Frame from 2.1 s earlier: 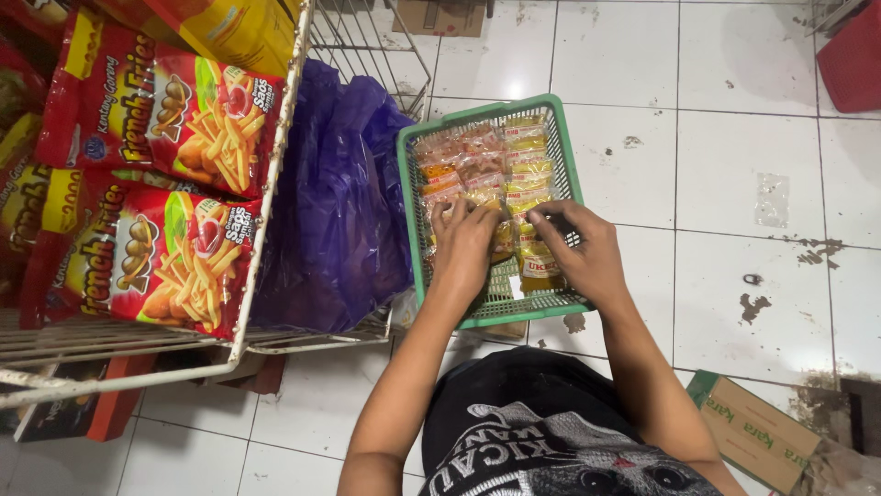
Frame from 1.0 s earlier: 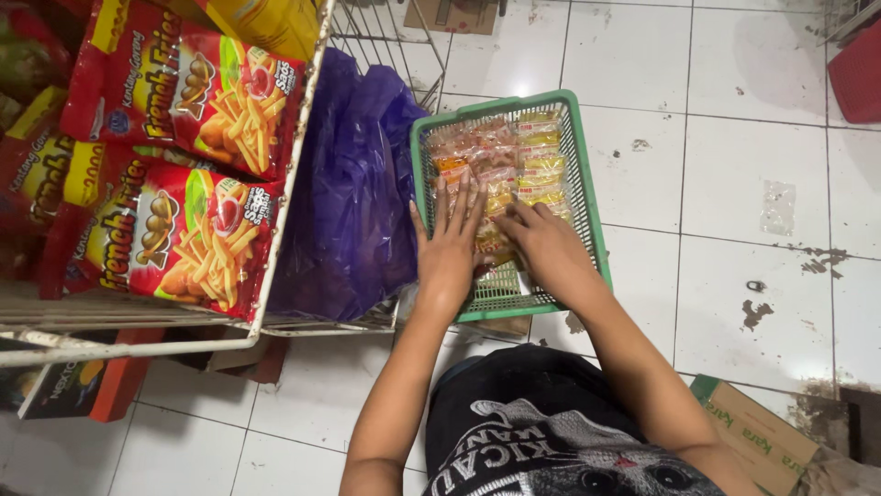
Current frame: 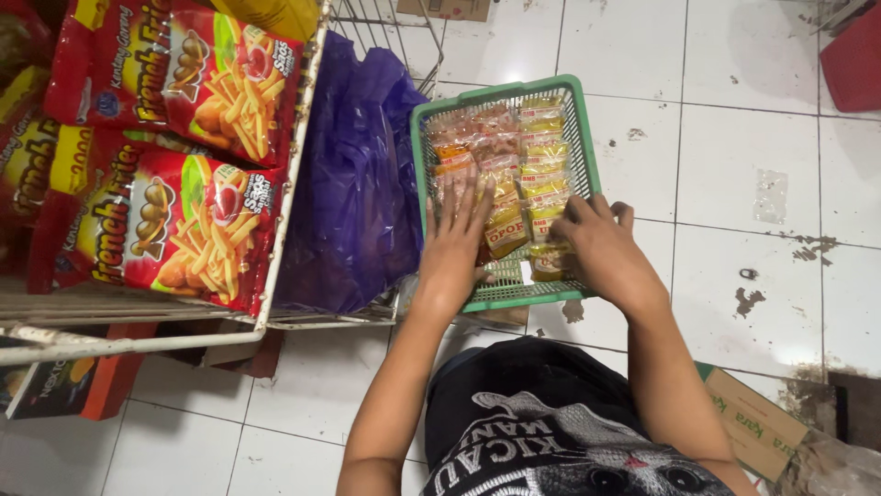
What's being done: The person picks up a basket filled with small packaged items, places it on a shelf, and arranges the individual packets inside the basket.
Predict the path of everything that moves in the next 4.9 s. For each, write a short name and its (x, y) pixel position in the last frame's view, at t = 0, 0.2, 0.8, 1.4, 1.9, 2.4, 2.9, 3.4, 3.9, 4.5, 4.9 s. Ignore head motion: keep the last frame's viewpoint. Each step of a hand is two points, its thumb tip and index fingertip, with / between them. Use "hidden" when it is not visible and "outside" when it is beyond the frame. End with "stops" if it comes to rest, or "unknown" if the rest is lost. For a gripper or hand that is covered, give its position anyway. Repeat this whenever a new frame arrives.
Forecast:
green plastic basket of packets: (509, 194) (509, 194) (509, 194) (509, 194) (545, 207) (565, 192) (583, 191) (551, 187) (556, 181) outside outside
yellow UKEP seasoning packet: (548, 260) (527, 255) (505, 255) (518, 255) (529, 263) (540, 250) (556, 253) (538, 256) (549, 250) (823, 268) outside
left hand: (493, 283)/(489, 183) (481, 276)/(466, 190) (464, 248)/(480, 191) (500, 247)/(479, 192) (464, 231)/(436, 189) (472, 235)/(439, 187) (487, 230)/(466, 199) (471, 239)/(442, 196) (483, 234)/(462, 208) (745, 223)/(703, 164) outside/(838, 313)
right hand: (568, 261)/(556, 235) (541, 260)/(537, 236) (507, 271)/(490, 231) (582, 217)/(624, 165) (617, 211)/(625, 214) (625, 195)/(635, 197) (635, 196)/(651, 196) (627, 209)/(642, 202) (612, 201)/(621, 184) outside/(877, 171) outside

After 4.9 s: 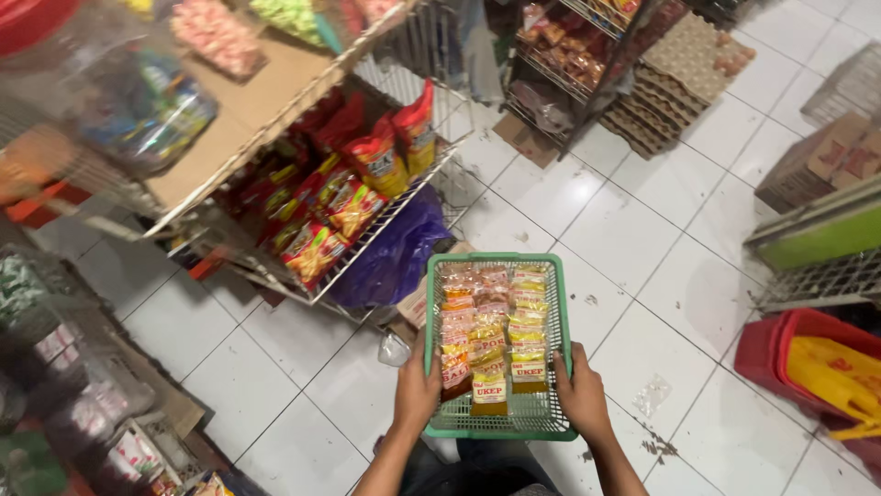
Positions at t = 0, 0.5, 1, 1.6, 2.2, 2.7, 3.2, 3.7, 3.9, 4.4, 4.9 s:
green plastic basket of packets: (497, 344) (362, 371) (243, 326) (62, 304) outside (11, 413) outside outside outside outside outside
yellow UKEP seasoning packet: (489, 393) (376, 421) (263, 367) (110, 304) (28, 366) (38, 407) outside (10, 419) (5, 420) hidden hidden
left hand: (436, 351)/(427, 320) (300, 414)/(283, 395) (185, 375)/(168, 364) (61, 354)/(38, 378) (15, 406)/outside (72, 395)/(33, 433) (45, 414)/outside (48, 417)/(5, 448) (70, 396)/(24, 429) (93, 358)/(66, 409) (233, 375)/(251, 412)
right hand: (557, 357)/(563, 349) (419, 350)/(429, 333) (290, 297)/(307, 280) (70, 255)/(75, 247) outside outside (11, 368)/outside (24, 373)/(9, 394) (27, 377)/outside (62, 376)/outside (186, 415)/(130, 475)

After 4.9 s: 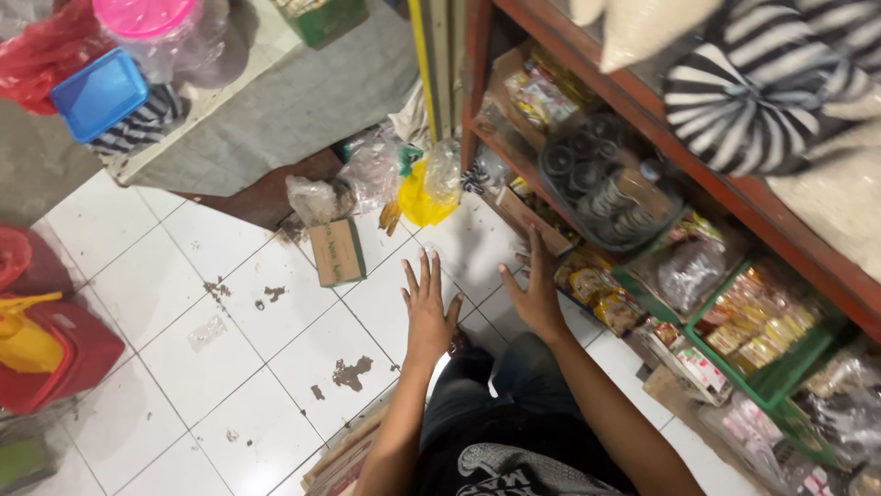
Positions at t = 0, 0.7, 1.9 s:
left hand: (461, 298)/(433, 253) (401, 198)/(348, 202) (300, 352)/(311, 398)
right hand: (501, 269)/(536, 224) (393, 168)/(367, 119) (259, 361)/(226, 406)

